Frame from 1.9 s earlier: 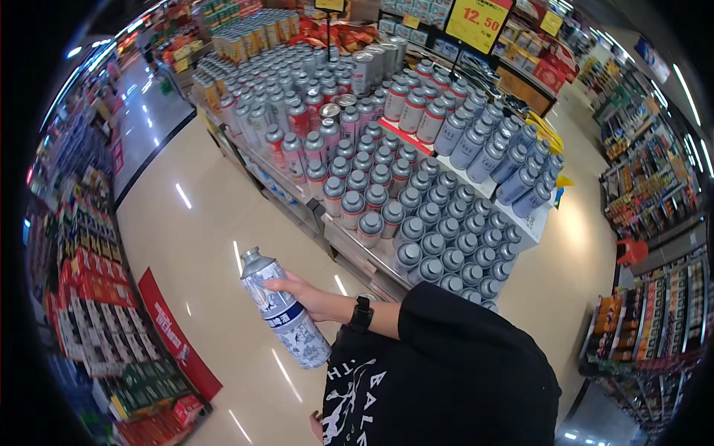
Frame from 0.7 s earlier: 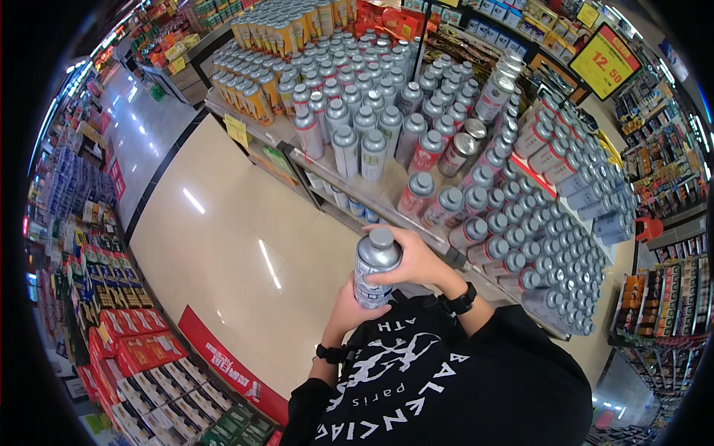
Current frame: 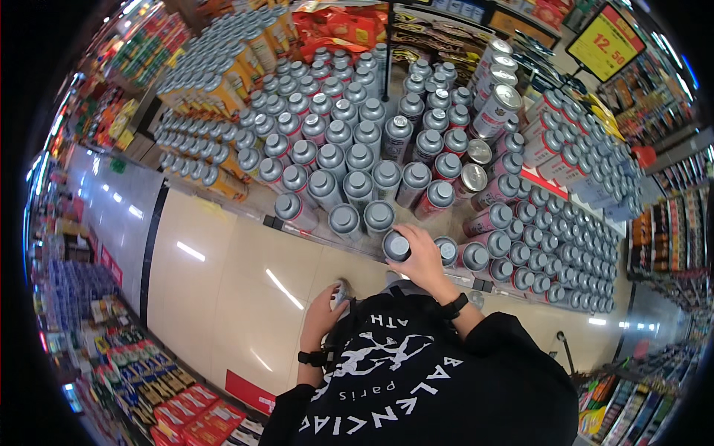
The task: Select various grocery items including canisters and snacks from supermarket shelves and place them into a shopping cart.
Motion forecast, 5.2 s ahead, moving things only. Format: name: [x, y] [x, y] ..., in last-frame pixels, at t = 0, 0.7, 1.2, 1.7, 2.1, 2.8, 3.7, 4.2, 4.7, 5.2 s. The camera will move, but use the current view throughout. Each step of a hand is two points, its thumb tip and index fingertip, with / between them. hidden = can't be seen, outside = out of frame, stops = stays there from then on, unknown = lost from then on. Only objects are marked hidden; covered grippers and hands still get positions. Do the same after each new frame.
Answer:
blue-and-white patterned beer can: [396, 246] [418, 219] [415, 226] [415, 226] hidden hidden hidden hidden hidden hidden
pale blue beer can: hidden hidden hidden hidden hidden hidden [574, 395] [602, 398] [614, 357] [612, 288]
left hand: [348, 303]/[338, 284] [297, 298]/[298, 283] [335, 316]/[337, 300] [425, 363]/[433, 350] [489, 368]/[495, 358] [555, 371]/[559, 364] [568, 404]/[568, 396] [599, 403]/[609, 390] [609, 366]/[617, 350] [564, 362]/[562, 352]
right hand: [393, 261]/[397, 229] [412, 227]/[428, 208] [460, 308]/[474, 297] [490, 400]/[497, 396] [512, 410]/[515, 409] [555, 418]/[555, 418] [575, 394]/[577, 394] [605, 401]/[609, 398] [621, 357]/[623, 352] [613, 289]/[614, 281]

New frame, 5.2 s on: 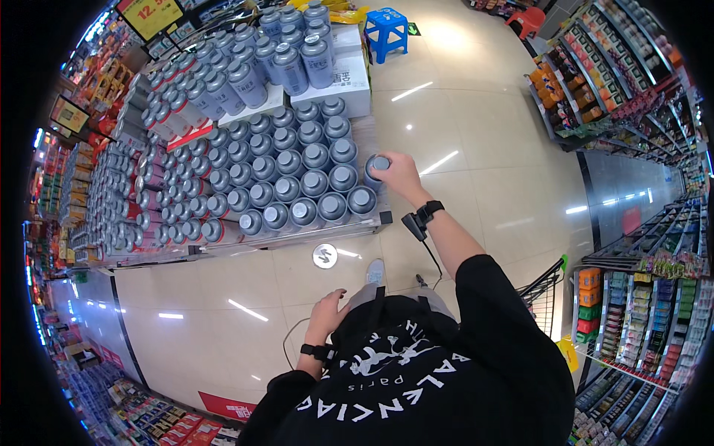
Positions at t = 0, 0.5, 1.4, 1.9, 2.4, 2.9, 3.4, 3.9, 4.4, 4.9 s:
pale blue beer can: [377, 169] [367, 180] stops
pale blue beer can: hidden hidden [499, 314] [527, 319] [546, 310] [502, 236] [495, 170] [436, 117] [366, 137] [362, 143]
left hand: [350, 305]/[345, 292] [349, 308]/[344, 293] [406, 320]/[403, 306] [426, 313]/[424, 299] [507, 307]/[522, 272] [470, 263]/[474, 247] [486, 204]/[470, 179] [430, 168]/[404, 152] [428, 187]/[405, 194] [489, 200]/[482, 225]
right hand: [374, 170]/[378, 158] [402, 180]/[407, 172] [502, 307]/[504, 302] [522, 320]/[529, 319] [563, 327]/[571, 321] [546, 208]/[541, 204] [508, 151]/[517, 138] [436, 126]/[435, 100] [376, 149]/[351, 132] [376, 143]/[351, 127]

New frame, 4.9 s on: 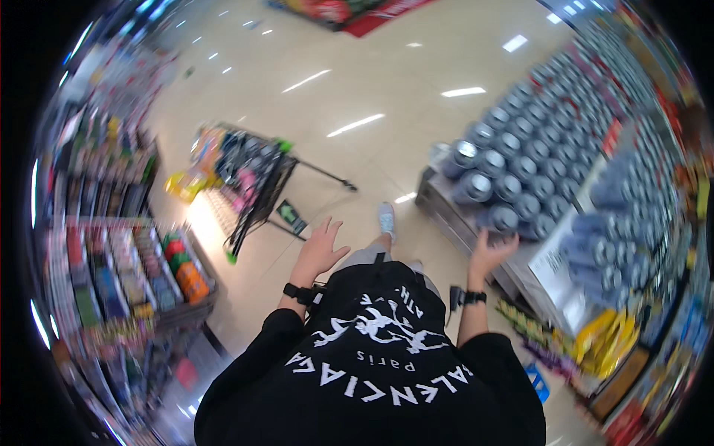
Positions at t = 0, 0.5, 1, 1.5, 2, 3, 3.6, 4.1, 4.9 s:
pale blue beer can: hidden [261, 196] [261, 196] [261, 196] [261, 196] [241, 225] [226, 272] [293, 275] [512, 239]
shopping cart with green handle ends: [240, 178] [237, 181] [233, 189] [228, 213] [225, 222] [240, 232] [240, 222] [240, 222] [244, 216]
left hand: [347, 250]/[339, 222] [271, 233]/[252, 219] [265, 238]/[257, 237] [234, 268]/[227, 270] [236, 289]/[223, 293] [242, 284]/[235, 281] [251, 280]/[224, 260] [279, 296]/[304, 262] [281, 253]/[275, 258]
right hand: [484, 228]/[512, 231] [441, 237]/[461, 226] [288, 220]/[272, 200] [257, 260]/[259, 247] [262, 275]/[263, 267] [241, 228]/[234, 222] [208, 283]/[211, 264] [291, 254]/[303, 252] [524, 231]/[533, 239]

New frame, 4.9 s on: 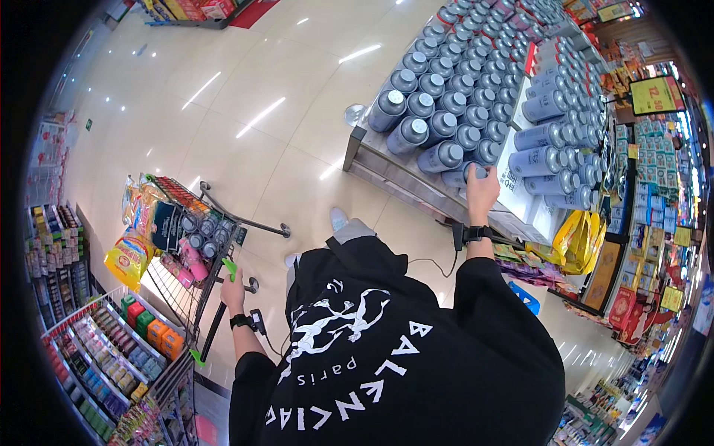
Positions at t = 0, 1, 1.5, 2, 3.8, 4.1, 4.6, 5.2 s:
silver beer can with dark lettering: [154, 242] [154, 242] [202, 271] [188, 286] [250, 368] [225, 372] [234, 393] [340, 435]
pale blue beer can: [222, 273] [222, 273] [222, 273] [222, 273] [219, 277] [229, 268] [222, 280] [261, 351]
shopping cart with green handle ends: [187, 245] [207, 301] [202, 311] [204, 312] [206, 283] stops
left hand: [238, 268]/[234, 276] [246, 351]/[236, 364] [257, 356]/[245, 354] [251, 359]/[242, 360] [230, 287]/[231, 292] [238, 273]/[241, 283] [222, 287]/[227, 294] [241, 370]/[243, 379]
right hand: [473, 165]/[484, 169] [246, 246]/[236, 239] [227, 259]/[214, 256] [209, 270]/[201, 266] [338, 325]/[330, 311] [332, 360]/[332, 341] [338, 384]/[335, 363] [365, 393]/[361, 374]

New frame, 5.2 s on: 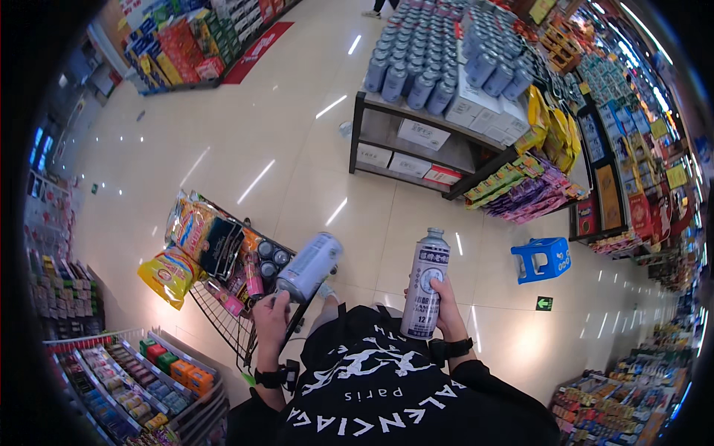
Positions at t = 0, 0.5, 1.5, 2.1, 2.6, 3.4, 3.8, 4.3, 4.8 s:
silver beer can with dark lettering: [425, 284] [452, 296] [455, 149] [444, 105] [401, 88] [399, 91] [404, 91] [423, 88] [441, 95]
pale blue beer can: [308, 268] [379, 282] [373, 152] [367, 99] [372, 87] [375, 90] [378, 88] [377, 95] [380, 101]
left hand: [284, 293]/[286, 312] [357, 290]/[348, 303] [369, 159]/[360, 174] [365, 106]/[352, 118] [379, 92]/[362, 97] [384, 96]/[370, 96] [385, 93]/[372, 86] [383, 103]/[371, 87] [385, 108]/[372, 93]
right hand: [434, 278]/[422, 270] [459, 291]/[454, 280] [452, 144]/[454, 139] [440, 102]/[444, 99] [393, 89]/[404, 80] [392, 97]/[404, 84] [397, 94]/[407, 85] [414, 90]/[426, 82] [432, 96]/[444, 91]

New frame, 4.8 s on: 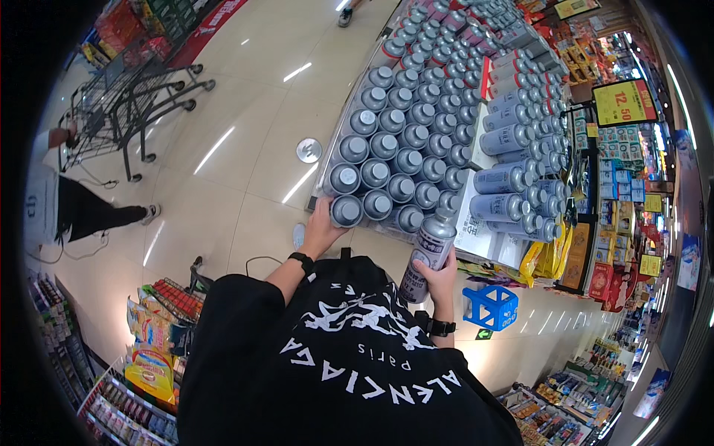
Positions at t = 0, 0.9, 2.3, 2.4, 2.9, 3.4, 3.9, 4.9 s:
silver beer can with dark lettering: [428, 254] [422, 264] [428, 276] [440, 281] [460, 314] [455, 327] [433, 288] [216, 355]
pale blue beer can: [346, 211] [342, 207] [339, 216] [340, 230] [478, 244] [499, 228] [493, 234] hidden
left hand: [351, 227]/[336, 199] [338, 233]/[325, 203] [352, 225]/[335, 200] [349, 242]/[336, 216] [476, 261]/[485, 230] [495, 243]/[500, 210] [346, 287]/[341, 268] [239, 351]/[237, 350]
right hand: [415, 261]/[436, 239] [409, 271]/[430, 246] [415, 281]/[440, 256] [428, 285]/[451, 264] [453, 312]/[472, 304] [449, 326]/[466, 318] [423, 298]/[438, 267] [235, 371]/[206, 343]

